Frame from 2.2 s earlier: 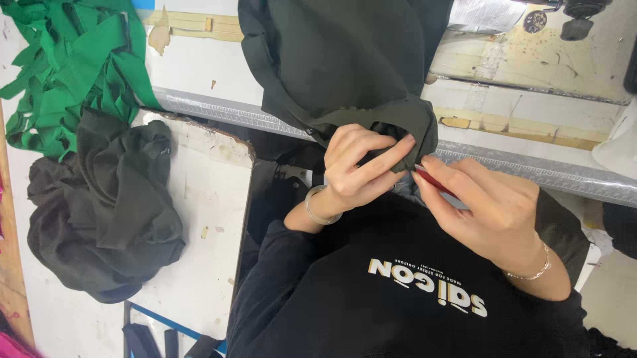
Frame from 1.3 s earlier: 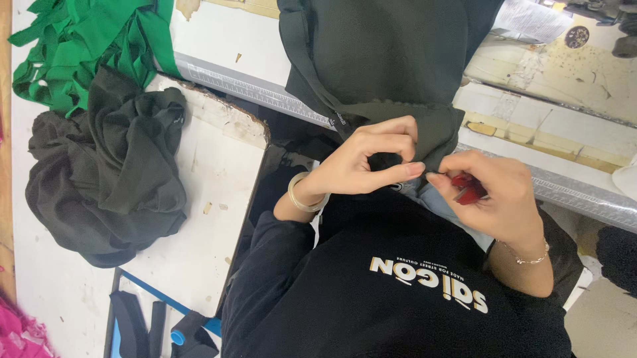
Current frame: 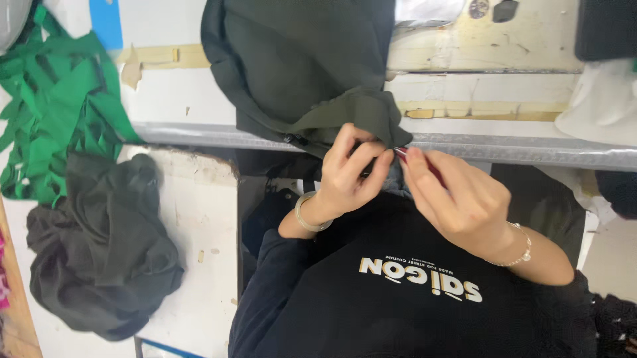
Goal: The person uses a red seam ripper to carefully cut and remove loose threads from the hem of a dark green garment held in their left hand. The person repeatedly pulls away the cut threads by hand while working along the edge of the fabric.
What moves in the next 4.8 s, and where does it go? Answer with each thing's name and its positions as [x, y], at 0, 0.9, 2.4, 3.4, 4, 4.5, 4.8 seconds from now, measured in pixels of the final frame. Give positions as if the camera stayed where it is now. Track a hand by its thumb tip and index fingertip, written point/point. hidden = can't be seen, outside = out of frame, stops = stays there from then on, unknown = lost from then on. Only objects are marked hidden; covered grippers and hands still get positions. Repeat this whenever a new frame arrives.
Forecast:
dark green garment with loose hem: [304, 65] [317, 32] [311, 64] [309, 67] stops
red thread snips (seam ripper): [405, 155] [420, 169] [406, 166] [408, 165] [405, 155] [430, 154] [445, 138]
left hand: [386, 150]/[383, 152] [364, 155]/[361, 152] [386, 166]/[383, 169] [377, 154]/[383, 166] [379, 151]/[382, 163] [392, 160]/[371, 146] [354, 137]/[343, 145]
right hand: [406, 156]/[414, 154] [396, 157]/[402, 168] [416, 166]/[416, 166] [409, 161]/[416, 161] [411, 155]/[412, 161] [392, 138]/[403, 142] [406, 129]/[414, 136]

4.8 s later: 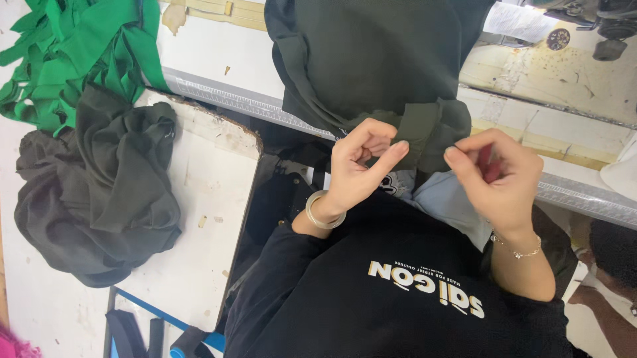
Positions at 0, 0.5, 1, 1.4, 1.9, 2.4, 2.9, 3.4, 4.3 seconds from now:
red thread snips (seam ripper): [490, 167] [491, 183] [486, 197] [483, 203] [476, 200] [474, 201] [466, 195] [481, 198] [472, 193]
left hand: [404, 145]/[391, 150] [436, 183]/[432, 160] [432, 201]/[433, 193] [440, 197]/[440, 196] [445, 193]/[440, 195] [447, 189]/[442, 195] [449, 185]/[440, 191] [451, 186]/[444, 192] [450, 182]/[443, 186]
right hand: [451, 149]/[458, 157] [452, 166]/[457, 175] [461, 203]/[477, 185] [465, 209]/[480, 193] [462, 204]/[476, 190] [459, 207]/[474, 193] [456, 199]/[480, 196] [461, 198]/[488, 198] [457, 196]/[484, 193]

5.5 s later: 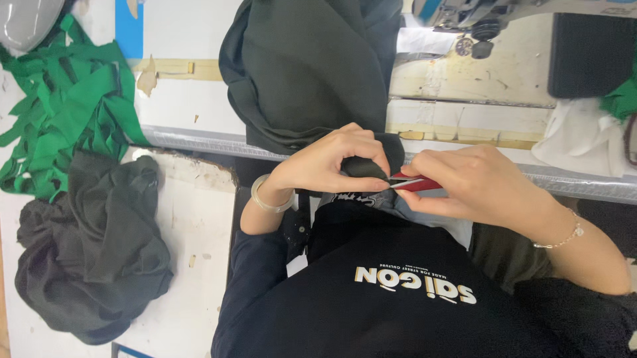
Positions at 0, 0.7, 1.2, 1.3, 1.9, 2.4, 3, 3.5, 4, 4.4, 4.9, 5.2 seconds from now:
dark green garment with loose hem: [314, 75] [315, 71] [318, 74] [322, 74] [307, 83] [320, 86] [321, 90] [319, 86] [322, 84] stops
red thread snips (seam ripper): [416, 182] [441, 131] [445, 119] [445, 120] [445, 124] [440, 188] [462, 161] [456, 142] [454, 205] stops
left hand: [386, 188]/[386, 182] [258, 41]/[262, 53] [272, 36]/[263, 24] [286, 43]/[269, 25] [367, 147]/[368, 136] [383, 165]/[385, 162] [407, 205]/[404, 210] [406, 180]/[397, 201] [416, 175]/[409, 197] [412, 174]/[406, 188] [421, 177]/[414, 180] [420, 179]/[410, 159]
right hand: [404, 191]/[422, 178] [423, 138]/[432, 125] [429, 129]/[432, 111] [434, 135]/[435, 113] [439, 135]/[443, 112] [400, 172]/[420, 167] [428, 151]/[443, 170] [421, 141]/[433, 128] [428, 194]/[461, 184] [426, 195]/[457, 184] [429, 187]/[456, 182] [426, 193]/[458, 183]

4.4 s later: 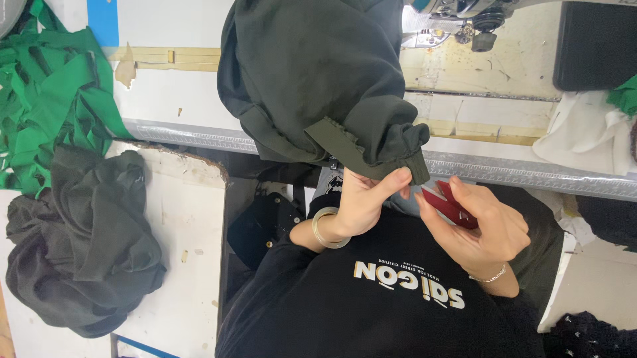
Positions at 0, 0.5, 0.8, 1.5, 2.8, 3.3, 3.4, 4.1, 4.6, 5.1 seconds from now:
red thread snips (seam ripper): [448, 205] [450, 204] [451, 204] [456, 204] [461, 192] [447, 194] stops
left hand: [408, 173]/[401, 187] [418, 177]/[411, 180] [416, 178]/[407, 157] [418, 176]/[408, 149] [417, 170]/[419, 178] [419, 161]/[417, 151] [419, 162]/[417, 154] [416, 166]/[414, 163] [415, 166]/[415, 169] [419, 169]/[420, 169]
right hand: [423, 194]/[456, 184] [426, 186]/[454, 183] [423, 192]/[457, 182] [427, 189]/[456, 184] [431, 178]/[462, 171] [424, 181]/[446, 174] [424, 181]/[447, 174] [422, 181]/[448, 177] [422, 175]/[446, 175] [425, 180]/[448, 177]

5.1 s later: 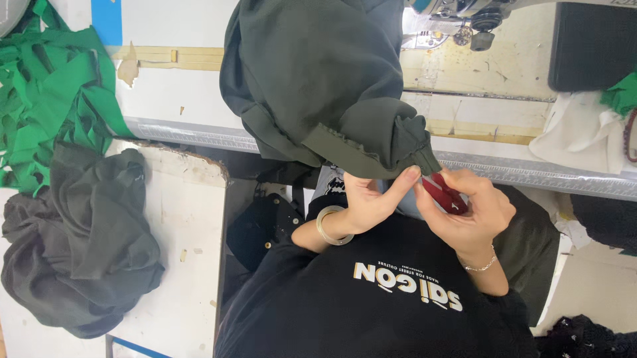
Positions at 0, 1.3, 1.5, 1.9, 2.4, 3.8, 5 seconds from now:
dark green garment with loose hem: [314, 80] [314, 74] [314, 75] [314, 75] [315, 80] [311, 80] [322, 58]
red thread snips (seam ripper): [444, 194] [429, 203] [428, 202] [432, 202] [435, 202] [435, 194] [421, 170]
left hand: [416, 168]/[417, 169] [393, 161]/[396, 148] [394, 161]/[393, 145] [394, 164]/[394, 151] [400, 172]/[398, 160] [406, 170]/[402, 160] [408, 149]/[404, 150]
right hand: [422, 179]/[444, 177] [404, 194]/[429, 183] [409, 191]/[427, 182] [413, 191]/[432, 182] [416, 190]/[433, 181] [411, 177]/[434, 178] [435, 152]/[437, 142]

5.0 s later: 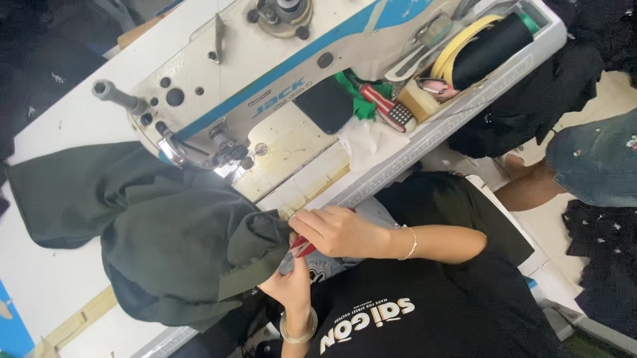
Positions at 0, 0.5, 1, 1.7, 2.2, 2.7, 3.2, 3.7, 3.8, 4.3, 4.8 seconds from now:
dark green garment with loose hem: [179, 239] [173, 247] [183, 243] [183, 248] [185, 249] [189, 247] [192, 248] [188, 251] stops
red thread snips (seam ripper): [302, 246] [326, 240] [314, 249] [320, 249] [320, 249] [317, 250] [318, 254] [316, 254] [317, 254] [318, 259] [311, 259]
left hand: [290, 235]/[288, 239] [274, 240]/[272, 238] [278, 250]/[272, 244] [281, 257]/[277, 253] [288, 258]/[281, 256] [291, 261]/[285, 256] [288, 255]/[288, 255] [282, 258]/[278, 257] [289, 257]/[284, 256] [291, 260]/[284, 258] [286, 263]/[280, 262]
right hand: [298, 228]/[295, 220] [319, 256]/[310, 221] [299, 256]/[302, 235] [307, 256]/[307, 238] [303, 255]/[306, 239] [301, 256]/[305, 244] [302, 258]/[304, 243] [303, 257]/[305, 239] [301, 257]/[302, 241] [302, 263]/[306, 246] [296, 265]/[298, 250]

